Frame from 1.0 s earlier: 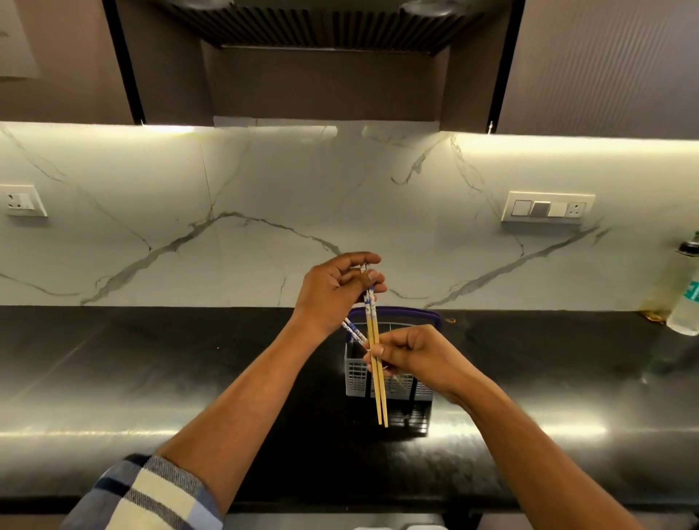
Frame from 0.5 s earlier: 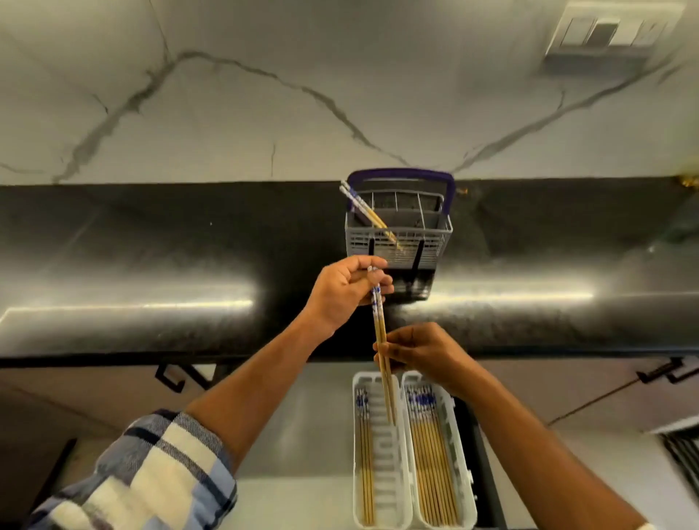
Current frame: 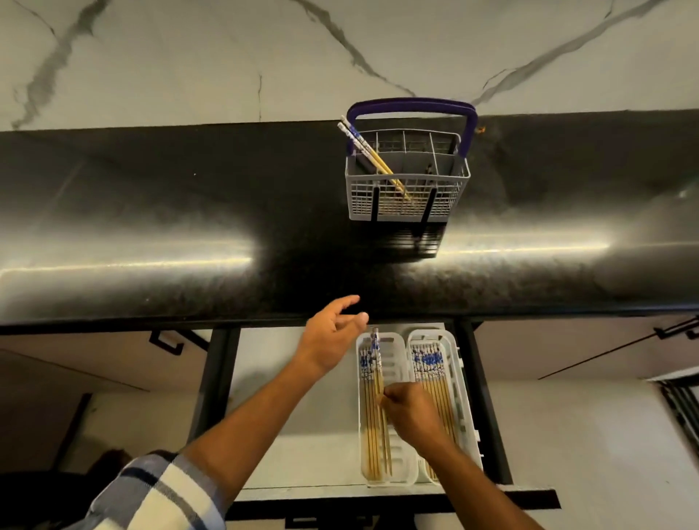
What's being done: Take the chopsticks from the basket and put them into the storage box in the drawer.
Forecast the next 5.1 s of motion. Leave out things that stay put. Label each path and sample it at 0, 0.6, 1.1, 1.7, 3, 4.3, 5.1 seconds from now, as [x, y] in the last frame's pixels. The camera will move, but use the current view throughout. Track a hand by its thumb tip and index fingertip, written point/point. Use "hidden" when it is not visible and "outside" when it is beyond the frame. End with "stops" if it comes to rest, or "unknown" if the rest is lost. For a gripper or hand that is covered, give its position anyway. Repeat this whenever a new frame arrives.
pair of wooden chopsticks with blue-white tops: [376, 161] [376, 161] [376, 161] [376, 161] [369, 150] outside [421, 248]
left hand: [364, 318]/[358, 299] [329, 308]/[332, 296] [325, 307]/[329, 296] [321, 303]/[326, 294] [302, 131]/[308, 140] outside [413, 163]/[420, 139]
right hand: [380, 398]/[380, 413] [381, 395]/[385, 398] [382, 397]/[387, 392] [379, 396]/[381, 393] [362, 160]/[367, 155] outside [423, 256]/[416, 262]

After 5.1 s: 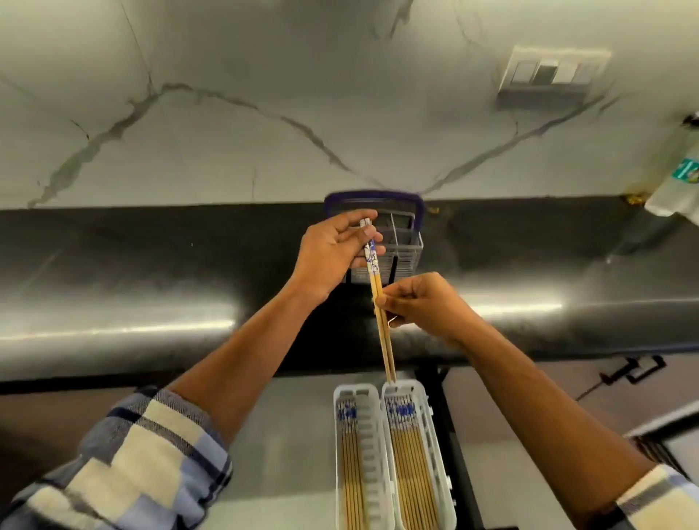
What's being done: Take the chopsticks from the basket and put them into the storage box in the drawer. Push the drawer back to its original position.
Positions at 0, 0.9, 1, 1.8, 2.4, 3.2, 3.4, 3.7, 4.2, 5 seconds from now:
pair of wooden chopsticks with blue-white tops: [378, 301] [358, 446] [359, 450] [357, 464] [358, 463] hidden hidden hidden hidden hidden
kitchen drawer with black frame: [317, 464] [317, 464] [317, 464] [317, 464] [317, 464] [317, 471] [317, 470] [316, 435] [327, 401] [327, 401]
left hand: [369, 239]/[374, 223] [321, 364]/[317, 346] [313, 357]/[309, 340] [291, 344]/[287, 331] [291, 338]/[288, 327] outside/[341, 528] outside [321, 497]/[327, 475] [304, 391]/[317, 342] [307, 400]/[314, 349]
right hand: [381, 307]/[376, 313] [365, 446]/[360, 453] [364, 445]/[364, 448] [358, 455]/[361, 453] [356, 451]/[355, 446] outside/[437, 500] outside [438, 470]/[430, 450] [429, 394]/[431, 349] [423, 384]/[422, 340]

